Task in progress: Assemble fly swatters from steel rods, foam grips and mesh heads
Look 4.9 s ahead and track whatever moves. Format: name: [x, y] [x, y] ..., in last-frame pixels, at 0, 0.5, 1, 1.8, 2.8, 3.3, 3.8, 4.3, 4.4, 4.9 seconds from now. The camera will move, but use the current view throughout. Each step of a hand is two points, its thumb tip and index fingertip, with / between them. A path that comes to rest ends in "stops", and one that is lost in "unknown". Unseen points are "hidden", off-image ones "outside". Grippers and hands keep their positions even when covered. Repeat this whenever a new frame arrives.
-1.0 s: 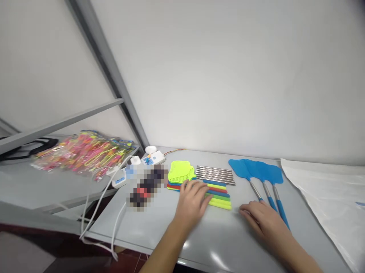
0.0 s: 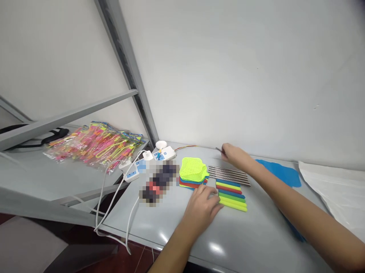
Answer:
steel rod: [225, 153] [294, 181] [299, 210] [298, 218] [257, 197] [250, 201] [255, 205] [234, 211] [232, 210] [225, 191]
neon yellow foam grip: [233, 206] [233, 207] [235, 215] [234, 210] [232, 208] [231, 208] [220, 212] [209, 218] [207, 216] [221, 214]
left hand: [221, 204]/[220, 203] [225, 213]/[222, 211] [227, 214]/[228, 213] [239, 214]/[245, 212] [234, 210]/[240, 208] [235, 212]/[240, 213] [196, 185]/[219, 197] [194, 186]/[209, 200] [193, 185]/[207, 200] [230, 213]/[229, 224]
right hand: [223, 153]/[223, 153] [298, 167]/[298, 175] [342, 200]/[318, 214] [340, 212]/[307, 229] [263, 186]/[255, 204] [245, 182]/[238, 199] [286, 183]/[267, 208] [231, 195]/[223, 221] [228, 195]/[221, 220] [218, 174]/[213, 187]

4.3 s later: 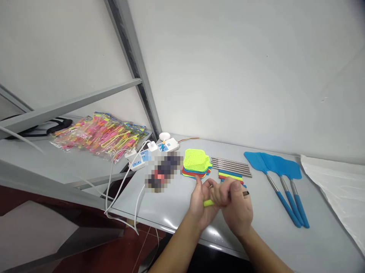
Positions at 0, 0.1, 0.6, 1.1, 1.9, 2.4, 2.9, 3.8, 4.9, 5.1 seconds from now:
steel rod: [237, 196] [235, 196] [229, 179] [186, 162] [221, 179] [228, 188] [230, 188] [224, 190] [275, 162] [294, 171]
neon yellow foam grip: [212, 202] [211, 201] [224, 200] [192, 191] hidden hidden hidden hidden [298, 195] [303, 194]
neon yellow mesh swatter head: [197, 159] [197, 159] [197, 159] [190, 159] [245, 147] [257, 160] [258, 160] [258, 161] [273, 130] [296, 141]
left hand: [197, 174]/[212, 188] [196, 174]/[211, 187] [233, 198]/[232, 208] [185, 169]/[197, 181] [222, 189]/[228, 200] [229, 195]/[232, 206] [231, 197]/[232, 207] [226, 200]/[224, 202] [293, 170]/[297, 178] [310, 186]/[310, 185]
right hand: [236, 180]/[228, 204] [233, 180]/[225, 202] [223, 162]/[218, 174] [190, 168]/[189, 154] [256, 149]/[254, 144] [271, 164]/[271, 153] [271, 163]/[273, 151] [269, 168]/[272, 153] [296, 201]/[289, 198] [308, 205]/[300, 200]

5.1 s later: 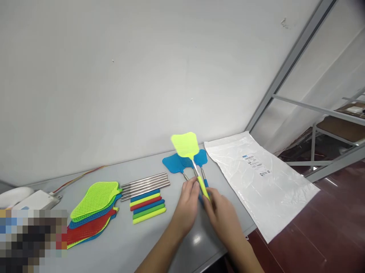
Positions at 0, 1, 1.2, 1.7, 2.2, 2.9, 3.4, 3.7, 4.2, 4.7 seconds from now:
steel rod: [196, 168] [197, 171] [197, 172] [195, 179] stops
neon yellow foam grip: [203, 188] [203, 187] [203, 188] hidden hidden hidden hidden hidden [197, 205] [197, 205]
neon yellow mesh swatter head: [185, 144] [189, 156] [189, 156] [183, 164] stops
steel rod: [144, 178] [144, 178] [144, 178] [144, 178] [144, 178] [136, 166] [159, 189] [153, 211] [132, 234] [130, 239]
neon yellow foam grip: [149, 216] [149, 216] [149, 216] [149, 216] [149, 216] [149, 228] [133, 249] [136, 251] [144, 242] [145, 241]
left hand: [198, 184]/[201, 180] [174, 207]/[174, 216] [173, 207]/[172, 217] [163, 210]/[163, 221] [130, 242]/[133, 241] [138, 239]/[134, 236] [132, 254]/[131, 251] [145, 250]/[138, 251] [152, 242]/[148, 241] [152, 240]/[149, 242]
right hand: [205, 198]/[203, 194] [205, 191]/[204, 186] [205, 192]/[205, 186] [189, 189]/[190, 184] [133, 185]/[136, 185] [127, 169]/[130, 166] [151, 168]/[151, 186] [152, 183]/[148, 216] [113, 220]/[124, 249] [110, 227]/[120, 257]

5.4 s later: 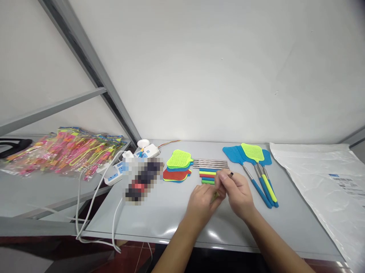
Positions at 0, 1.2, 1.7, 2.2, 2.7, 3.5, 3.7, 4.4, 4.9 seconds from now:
steel rod: [226, 180] [224, 184] [222, 185] [237, 184] [246, 169] [218, 173] [211, 175] [165, 177] [163, 178]
neon yellow foam grip: [216, 194] hidden hidden [218, 196] [221, 186] [206, 192] [200, 195] [163, 205] [166, 209]
left hand: [221, 195]/[219, 195] [221, 197]/[220, 192] [217, 198]/[218, 195] [223, 199]/[218, 198] [211, 198]/[212, 198] [200, 198]/[195, 213] [197, 196]/[195, 216] [164, 187]/[172, 201] [160, 183]/[170, 201]
right hand: [220, 174]/[220, 191] [216, 177]/[222, 192] [214, 182]/[216, 195] [232, 177]/[235, 194] [251, 155]/[250, 172] [220, 155]/[224, 171] [212, 156]/[215, 174] [176, 156]/[173, 157] [175, 171]/[174, 171]

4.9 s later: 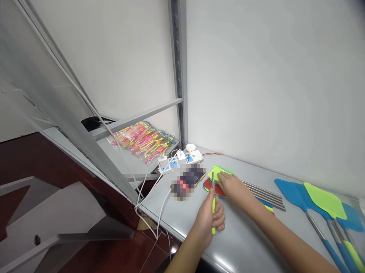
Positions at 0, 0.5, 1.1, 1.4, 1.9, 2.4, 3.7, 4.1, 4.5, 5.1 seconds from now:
steel rod: [213, 184] [239, 197] [243, 205] [244, 205] [247, 207] [253, 207] [277, 203] [294, 214] [324, 214] [317, 218]
neon yellow foam grip: [214, 215] hidden hidden hidden hidden hidden [314, 235] [338, 257] [356, 244] [350, 259]
neon yellow mesh swatter head: [220, 174] [268, 166] [276, 177] [274, 177] [272, 177] [269, 173] [264, 165] [278, 170] [310, 185] [308, 190]
left hand: [210, 187]/[216, 209] [237, 203]/[238, 225] [244, 210]/[241, 231] [245, 210]/[241, 231] [250, 212]/[244, 233] [260, 214]/[260, 236] [308, 192]/[306, 191] [301, 185]/[302, 188] [338, 232]/[340, 238] [336, 235]/[336, 243]
right hand: [220, 181]/[218, 180] [283, 171]/[283, 162] [293, 184]/[294, 171] [290, 184]/[290, 173] [285, 181]/[283, 169] [292, 186]/[282, 173] [313, 243]/[300, 239] [323, 250]/[315, 244] [355, 243]/[350, 244] [351, 243]/[352, 247]

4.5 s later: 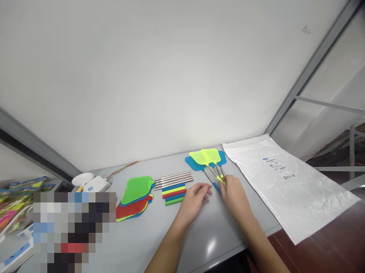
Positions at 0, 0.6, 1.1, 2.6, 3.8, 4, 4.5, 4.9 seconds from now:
neon yellow foam grip: [221, 182] [222, 195] stops
steel rod: [173, 176] [173, 176] [173, 176] [173, 176] [173, 176] [173, 176] [170, 174] [178, 161]
green foam grip: [175, 201] [175, 201] [175, 201] [175, 201] [175, 201] [175, 201] [175, 201] [175, 212]
left hand: [209, 186]/[213, 187] [209, 188]/[213, 192] [225, 208]/[230, 204] [168, 202]/[171, 198] [141, 209]/[144, 202] [148, 211]/[151, 205] [172, 216]/[171, 210] [170, 220]/[172, 213]
right hand: [221, 181]/[221, 183] [221, 182]/[223, 183] [236, 190]/[233, 190] [233, 199]/[230, 192] [184, 194]/[182, 188] [168, 181]/[168, 182] [166, 174]/[167, 175] [172, 156]/[174, 155]

